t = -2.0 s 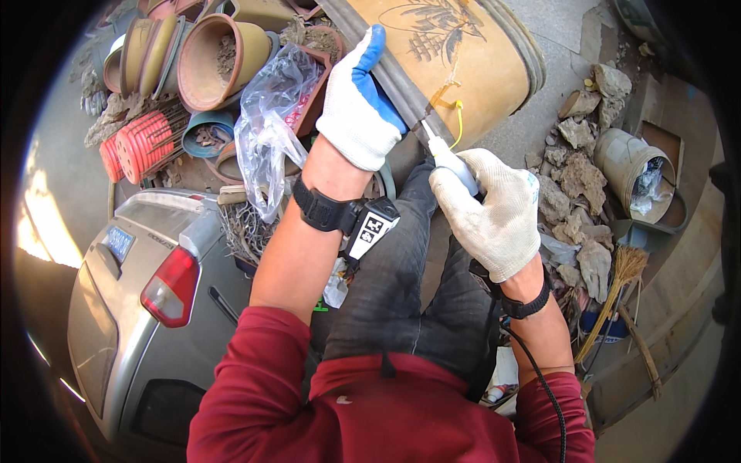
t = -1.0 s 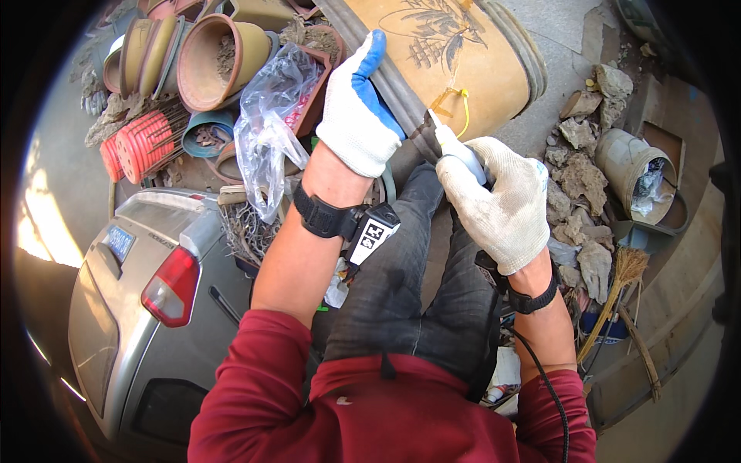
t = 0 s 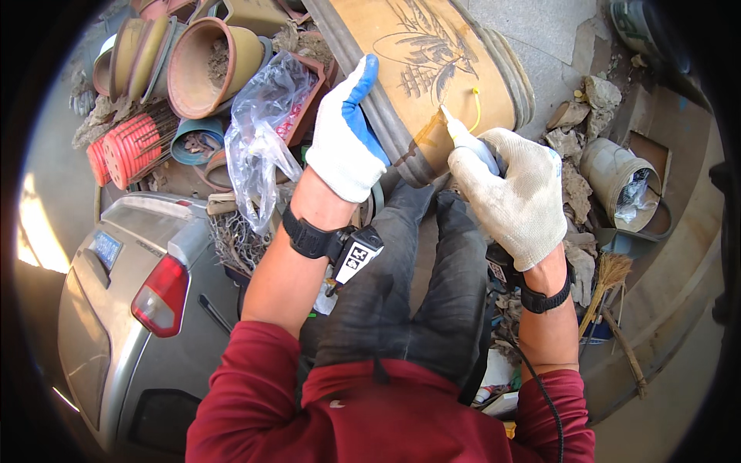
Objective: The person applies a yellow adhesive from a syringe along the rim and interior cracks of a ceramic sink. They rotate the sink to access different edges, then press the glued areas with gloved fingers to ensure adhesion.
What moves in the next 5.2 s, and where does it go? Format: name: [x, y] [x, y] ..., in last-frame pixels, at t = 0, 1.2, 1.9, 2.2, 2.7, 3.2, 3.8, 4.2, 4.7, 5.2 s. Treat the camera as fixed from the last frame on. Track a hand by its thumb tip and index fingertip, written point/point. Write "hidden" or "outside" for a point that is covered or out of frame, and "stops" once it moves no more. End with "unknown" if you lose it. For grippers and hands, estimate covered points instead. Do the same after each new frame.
large tan ceramic planter basin: [417, 69] [411, 58] [404, 56] [409, 58] [427, 72] [438, 96] [442, 103] [427, 87] [406, 89] [445, 111]
small white glue bottle with yellow cap: [469, 145] [495, 106] [506, 78] [518, 88] [547, 77] [548, 68] [555, 120] [533, 86] [484, 62] [556, 91]
left hand: [373, 59]/[410, 53] [383, 74]/[418, 67] [390, 90]/[425, 83] [398, 101]/[425, 92] [435, 160]/[442, 149] [417, 150]/[420, 137] [413, 89]/[407, 78] [405, 95]/[395, 83] [387, 125]/[369, 107] [410, 102]/[399, 88]
right hand: [462, 156]/[482, 173] [486, 104]/[502, 128] [497, 73]/[511, 95] [512, 85]/[522, 109] [545, 76]/[534, 79] [550, 73]/[534, 73] [548, 129]/[543, 121] [526, 93]/[525, 85] [479, 63]/[487, 61] [546, 100]/[545, 89]

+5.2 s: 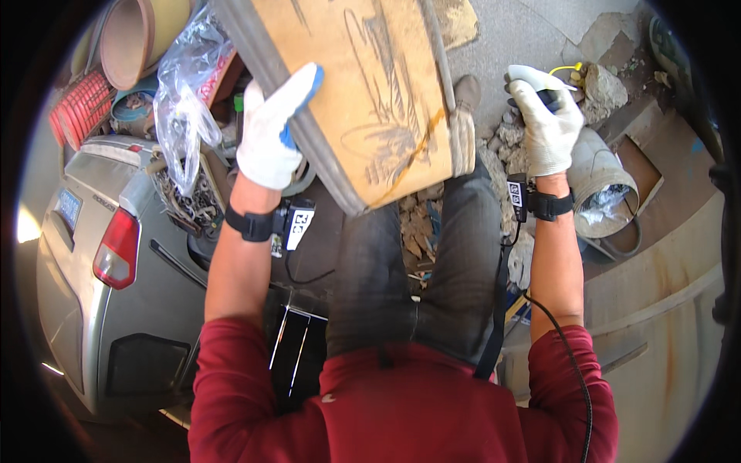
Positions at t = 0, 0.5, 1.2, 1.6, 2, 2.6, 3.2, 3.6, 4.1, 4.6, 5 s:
large tan ceramic planter basin: [359, 87] [394, 98] [414, 116] [416, 77] [395, 27] [434, 45] [456, 28] [403, 64] [379, 71] [372, 59] [368, 46]
small white glue bottle with yellow cap: [533, 79] [513, 86] [565, 132] [516, 98] [522, 112] [467, 129] [539, 85] [537, 41] [494, 33] [486, 42] [476, 43]
left hand: [309, 80]/[306, 57] [350, 65]/[358, 46] [360, 55]/[366, 18] [430, 45]/[431, 36] [527, 53]/[504, 43] [349, 19]/[321, 19] [367, 39]/[368, 31] [310, 65]/[306, 62] [287, 69]/[286, 65] [299, 77]/[296, 67] [301, 78]/[295, 64]
right hand: [515, 86]/[518, 72] [491, 108]/[486, 86] [543, 141]/[538, 119] [491, 112]/[497, 84] [490, 129]/[495, 107] [459, 134]/[468, 110] [527, 92]/[540, 79] [513, 52]/[527, 60] [478, 38]/[487, 38] [476, 51]/[476, 47] [467, 52]/[467, 49]

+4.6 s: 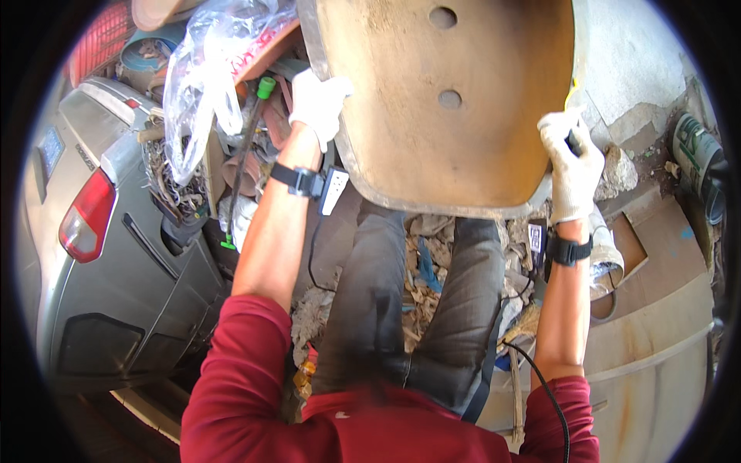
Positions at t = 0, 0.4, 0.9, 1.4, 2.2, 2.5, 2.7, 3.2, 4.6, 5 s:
large tan ceramic planter basin: [442, 95] [442, 79] [443, 76] [449, 74] [457, 88] [445, 75] [444, 62] [488, 54] [595, 39] [609, 67]
small white glue bottle with yellow cap: [560, 123] [553, 122] [572, 113] [610, 135] [587, 151] [559, 149] [544, 148] [564, 168] [618, 146] [692, 229]
left hand: [350, 83]/[349, 70] [350, 84]/[347, 66] [362, 89]/[355, 74] [365, 94]/[359, 80] [385, 185]/[332, 111] [377, 192]/[336, 110] [369, 173]/[344, 77] [358, 193]/[351, 45] [389, 53]/outside [376, 75]/[371, 13]
right hand: [549, 128]/[548, 123] [541, 127]/[542, 123] [557, 118]/[560, 108] [594, 130]/[598, 122] [575, 139]/[571, 138] [554, 139]/[549, 139] [541, 138]/[535, 134] [563, 148]/[552, 139] [626, 134]/[619, 103] [696, 227]/[697, 204]

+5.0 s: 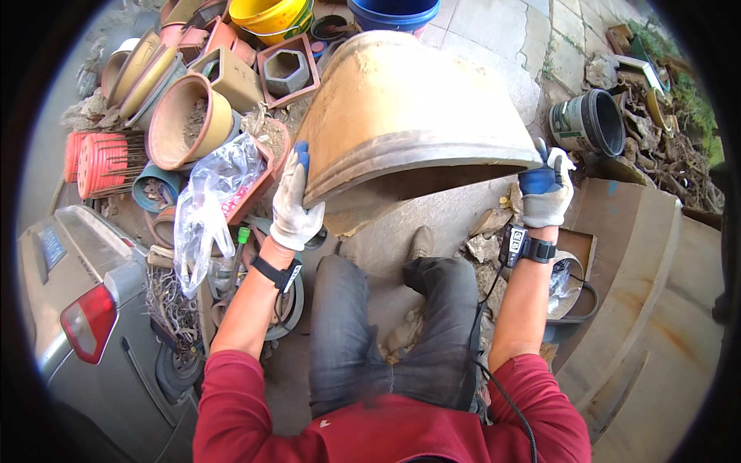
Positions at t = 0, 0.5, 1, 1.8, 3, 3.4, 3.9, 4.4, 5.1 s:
large tan ceramic planter basin: [417, 127] [410, 122] [384, 128] [364, 133] [350, 145] [351, 145] [351, 144] [350, 143] [356, 140]
small white glue bottle with yellow cap: [560, 162] [534, 116] [497, 109] [437, 112] [391, 138] [391, 122] [392, 125] [393, 124] [396, 108]
left hand: [313, 196]/[302, 156] [382, 183]/[315, 123] [341, 143]/[277, 143] [366, 165]/[296, 160] [413, 166]/[298, 163] [405, 171]/[294, 162] [410, 172]/[298, 164] [405, 175]/[295, 166] [404, 177]/[295, 167]
right hand: [561, 157]/[550, 145] [515, 115]/[517, 113] [483, 114]/[489, 111] [447, 130]/[423, 113] [413, 140]/[397, 134] [411, 127]/[399, 121] [408, 134]/[407, 128] [406, 125]/[407, 122] [399, 112]/[406, 112]

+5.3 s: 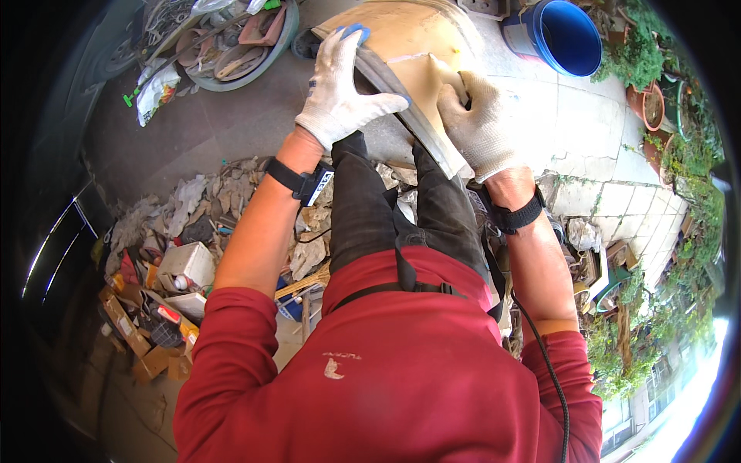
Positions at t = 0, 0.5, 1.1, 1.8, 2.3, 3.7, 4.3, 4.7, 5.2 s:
small white glue bottle with yellow cap: [447, 79] [454, 79] [454, 79] [465, 78] [467, 78] [482, 77] stops
left hand: [397, 101]/[363, 29] [396, 100]/[361, 29] [395, 100]/[360, 29] [396, 103]/[359, 29] [395, 104]/[357, 30] [382, 93]/[353, 25] [378, 93]/[351, 24] unknown
right hand: [441, 83]/[445, 87] [448, 85]/[452, 92] [449, 87]/[455, 95] [458, 87]/[461, 93] [463, 86]/[466, 94] [473, 75]/[475, 86] stops

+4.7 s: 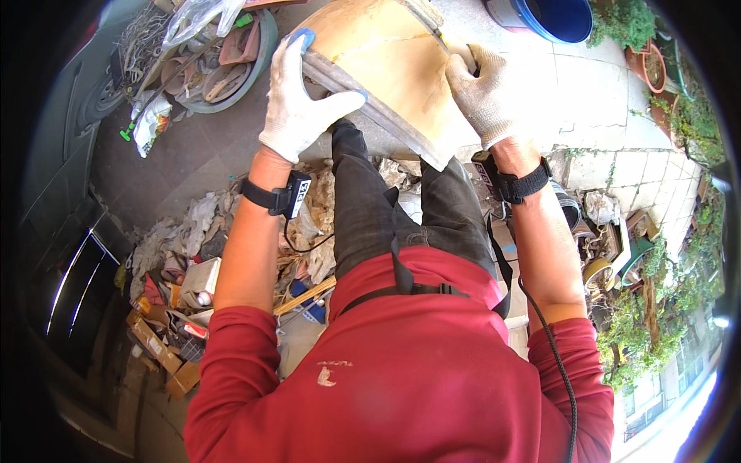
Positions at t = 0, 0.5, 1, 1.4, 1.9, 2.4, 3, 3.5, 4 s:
large tan ceramic planter basin: [379, 60] [379, 61] [379, 62] [378, 63] [377, 62] [379, 64] [383, 61] [379, 60] [370, 47]
small white glue bottle with yellow cap: [461, 54] [460, 57] [456, 59] [450, 60] [440, 64] [451, 62] [460, 63] [421, 66] [380, 80]
right hand: [450, 58]/[453, 65] [451, 60]/[455, 68] [448, 64]/[453, 69] [441, 67]/[446, 70] [436, 69]/[439, 74] [445, 65]/[448, 76] [449, 72]/[452, 80] [418, 76]/[422, 80] [379, 90]/[391, 94]

